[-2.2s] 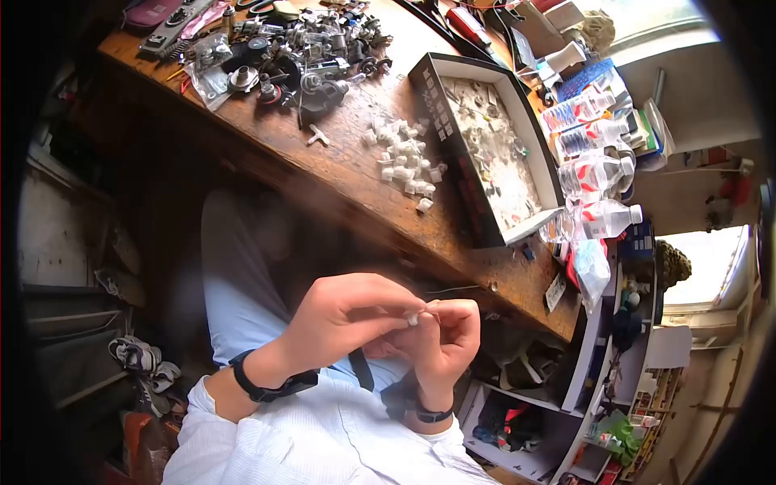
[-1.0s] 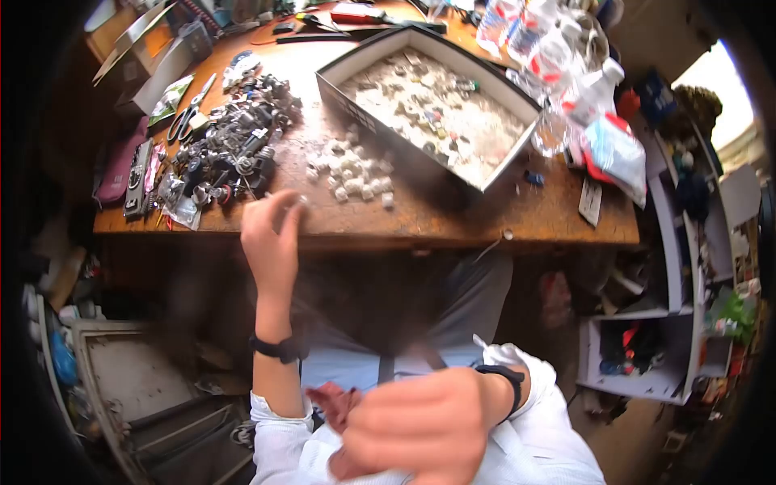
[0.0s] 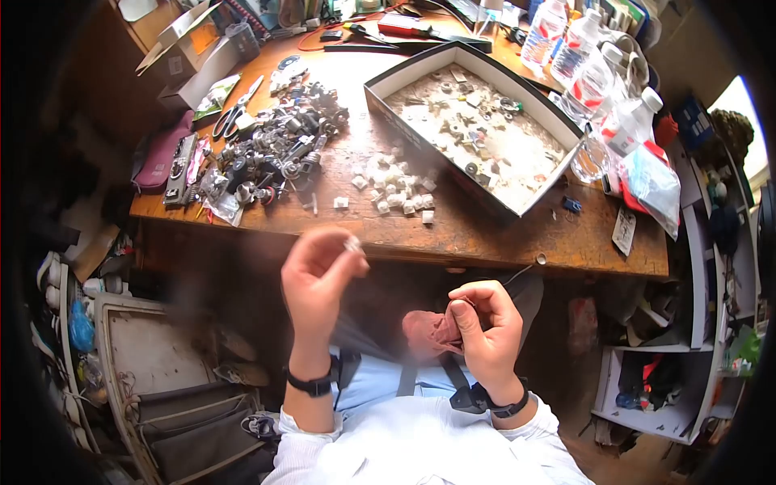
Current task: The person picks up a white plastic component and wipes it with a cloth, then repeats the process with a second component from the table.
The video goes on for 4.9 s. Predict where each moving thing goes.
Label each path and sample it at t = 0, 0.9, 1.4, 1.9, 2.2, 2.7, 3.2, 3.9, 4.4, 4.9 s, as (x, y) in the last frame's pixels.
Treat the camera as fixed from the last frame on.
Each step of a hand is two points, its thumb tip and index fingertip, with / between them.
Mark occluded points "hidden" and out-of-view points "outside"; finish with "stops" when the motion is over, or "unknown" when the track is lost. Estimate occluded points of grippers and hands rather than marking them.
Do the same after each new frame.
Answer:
reddish-brown cloth: (432, 332) (416, 337) (416, 348) (414, 348) (417, 349) (412, 351) (425, 348) (427, 352) (420, 349) (416, 350)
white plastic component: (353, 245) (413, 311) (422, 325) (417, 328) (424, 325) (431, 329) (442, 323) (437, 333) (422, 323) (426, 320)
left hand: (355, 252)/(352, 235) (401, 321)/(405, 298) (408, 332)/(412, 310) (406, 335)/(407, 320) (408, 329)/(411, 312) (411, 336)/(413, 327) (421, 332)/(426, 317) (414, 342)/(422, 330) (407, 323)/(419, 309) (411, 325)/(419, 311)
right hand: (452, 305)/(455, 296) (421, 315)/(431, 308) (425, 317)/(433, 311) (422, 322)/(429, 318) (424, 320)/(439, 315) (422, 326)/(433, 320) (431, 320)/(444, 315) (430, 329)/(441, 322) (445, 314)/(459, 310) (432, 323)/(436, 315)

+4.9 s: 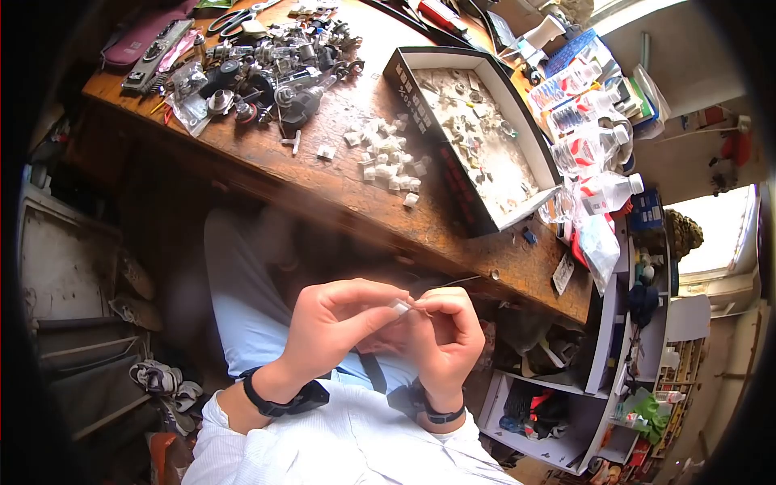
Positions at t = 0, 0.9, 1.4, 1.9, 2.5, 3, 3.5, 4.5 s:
reddish-brown cloth: (388, 337) (396, 316) (387, 326) (392, 333) (389, 336) (386, 324) (388, 326) (384, 332)
white plastic component: (401, 307) (387, 301) (388, 294) (404, 307) (402, 301) (395, 298) (395, 297) (394, 306)
left hand: (391, 310)/(402, 296) (379, 301)/(394, 290) (382, 298)/(387, 281) (383, 311)/(395, 303) (389, 305)/(396, 278) (384, 301)/(399, 285) (386, 306)/(402, 286) (382, 308)/(394, 292)
right hand: (410, 311)/(419, 304) (423, 298)/(433, 295) (408, 314)/(421, 306) (411, 305)/(424, 299) (407, 300)/(426, 290) (406, 300)/(418, 293) (408, 300)/(416, 293) (399, 298)/(408, 294)

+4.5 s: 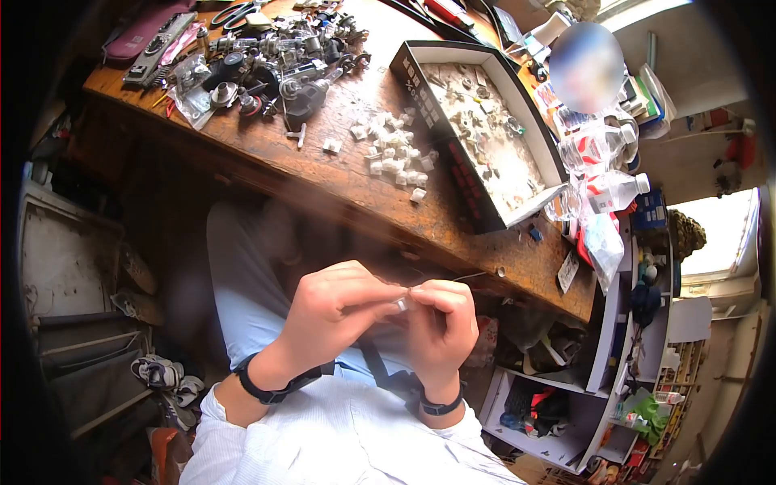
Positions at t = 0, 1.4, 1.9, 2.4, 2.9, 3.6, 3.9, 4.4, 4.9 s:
reddish-brown cloth: (390, 330) (384, 323) (386, 324) (393, 323) (406, 314) (411, 305) (414, 308) (398, 326) (402, 326)
white plastic component: (401, 303) (399, 289) (403, 295) (402, 299) (396, 292) (311, 139) stops
white plastic component: (376, 167) (376, 167) (376, 167) (376, 167) (376, 167) (376, 167) (370, 173) (405, 293) (415, 308)
left hand: (388, 305)/(401, 289) (391, 294)/(401, 283) (393, 302)/(404, 283) (393, 306)/(405, 284) (391, 301)/(394, 280) (369, 177)/(381, 153) (370, 180)/(375, 164) (407, 306)/(411, 283) (402, 306)/(422, 295)
right hand: (406, 295)/(415, 291) (408, 294)/(418, 289) (410, 296)/(421, 292) (412, 301)/(421, 296) (422, 303)/(433, 298) (441, 304)/(451, 300) (443, 305)/(453, 300) (421, 303)/(431, 294) (425, 305)/(433, 298)

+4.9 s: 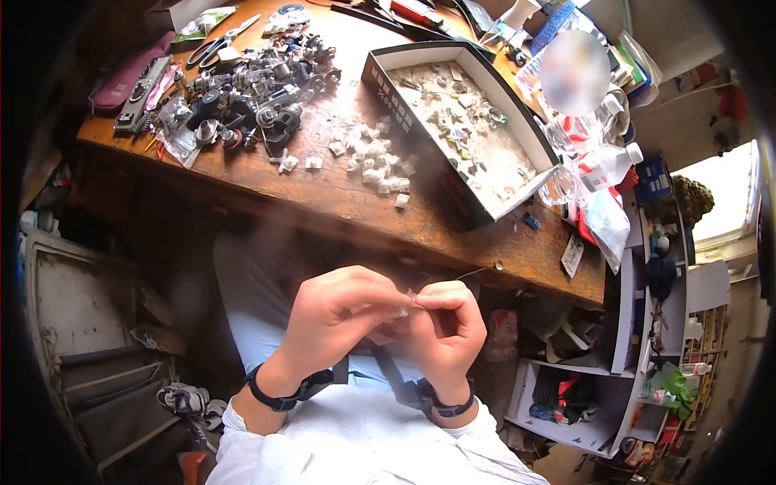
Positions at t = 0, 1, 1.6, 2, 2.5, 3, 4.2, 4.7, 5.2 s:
reddish-brown cloth: (393, 330) (382, 332) (424, 321) (401, 321) (395, 318) (399, 305) (399, 312) (406, 312) (414, 313)
white plastic component: (403, 312) (396, 308) (399, 303) (394, 301) (389, 295) (385, 294) (390, 302) stops
left hand: (390, 311)/(406, 298) (387, 316)/(391, 297) (395, 314)/(391, 291) (392, 307)/(388, 288) (388, 306)/(390, 278) (381, 305)/(378, 284) (385, 312)/(382, 295) (388, 313)/(387, 294) (385, 316)/(389, 297)
right hand: (414, 308)/(420, 300) (405, 302)/(410, 296) (408, 305)/(416, 298) (419, 301)/(425, 294) (412, 296)/(417, 289) (423, 291)/(429, 285) (407, 303)/(411, 291) (398, 305)/(410, 296) (398, 306)/(408, 298)

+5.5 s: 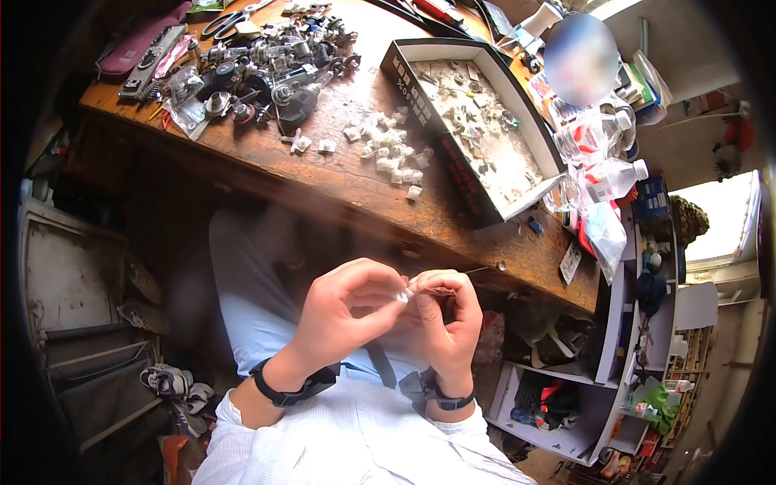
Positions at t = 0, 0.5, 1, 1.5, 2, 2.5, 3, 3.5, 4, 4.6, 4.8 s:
reddish-brown cloth: (422, 306) (427, 308) (435, 311) (443, 312) (412, 310) (402, 318) stops
right hand: (413, 298)/(421, 285) (410, 302)/(421, 296) (414, 305)/(429, 300) (413, 306)/(428, 297) (417, 297)/(426, 286) (411, 297)/(423, 294) (414, 300)/(430, 294) (411, 306)/(423, 300) (415, 303)/(430, 297) (410, 300)/(421, 291) (413, 299)/(421, 291)

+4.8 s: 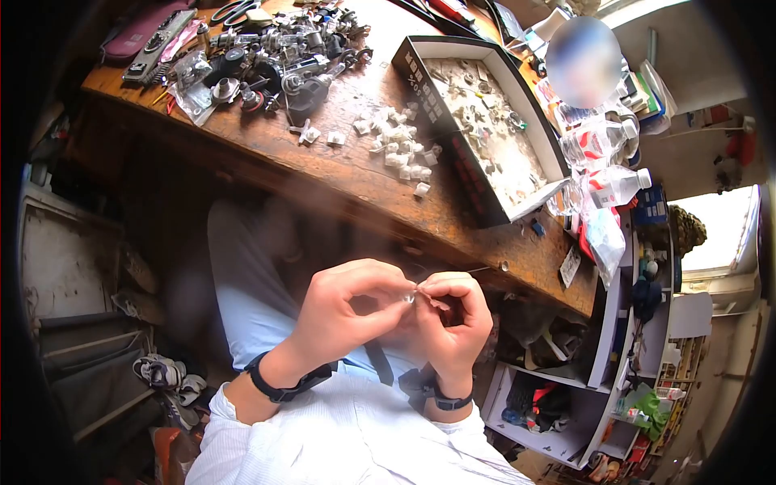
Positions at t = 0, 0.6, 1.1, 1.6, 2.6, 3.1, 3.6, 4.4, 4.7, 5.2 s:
reddish-brown cloth: (406, 321) (403, 317) (419, 311) (398, 312) (404, 312) (400, 315) (408, 305) (413, 298) (408, 298) (404, 306)
white plastic component: (411, 297) (409, 294) (412, 291) (399, 280) (403, 290) (408, 292) (405, 290) (352, 162) (337, 123) (337, 123)
white plastic component: (376, 147) (376, 147) (376, 147) (376, 147) (376, 147) (376, 147) (376, 147) (378, 143) (382, 200) (415, 281)
left hand: (396, 305)/(406, 287) (396, 298)/(408, 280) (399, 299)/(409, 277) (390, 287)/(392, 267) (396, 298)/(396, 270) (396, 299)/(402, 278) (394, 295)/(395, 278) (372, 155)/(374, 139) (378, 209)/(378, 191) (403, 290)/(411, 273)
right hand: (419, 297)/(428, 289) (416, 298)/(428, 289) (408, 300)/(424, 292) (425, 294)/(438, 292) (416, 292)/(428, 283) (418, 292)/(425, 283) (427, 286)/(429, 283) (438, 295)/(444, 289) (436, 295)/(445, 285) (419, 285)/(431, 277)

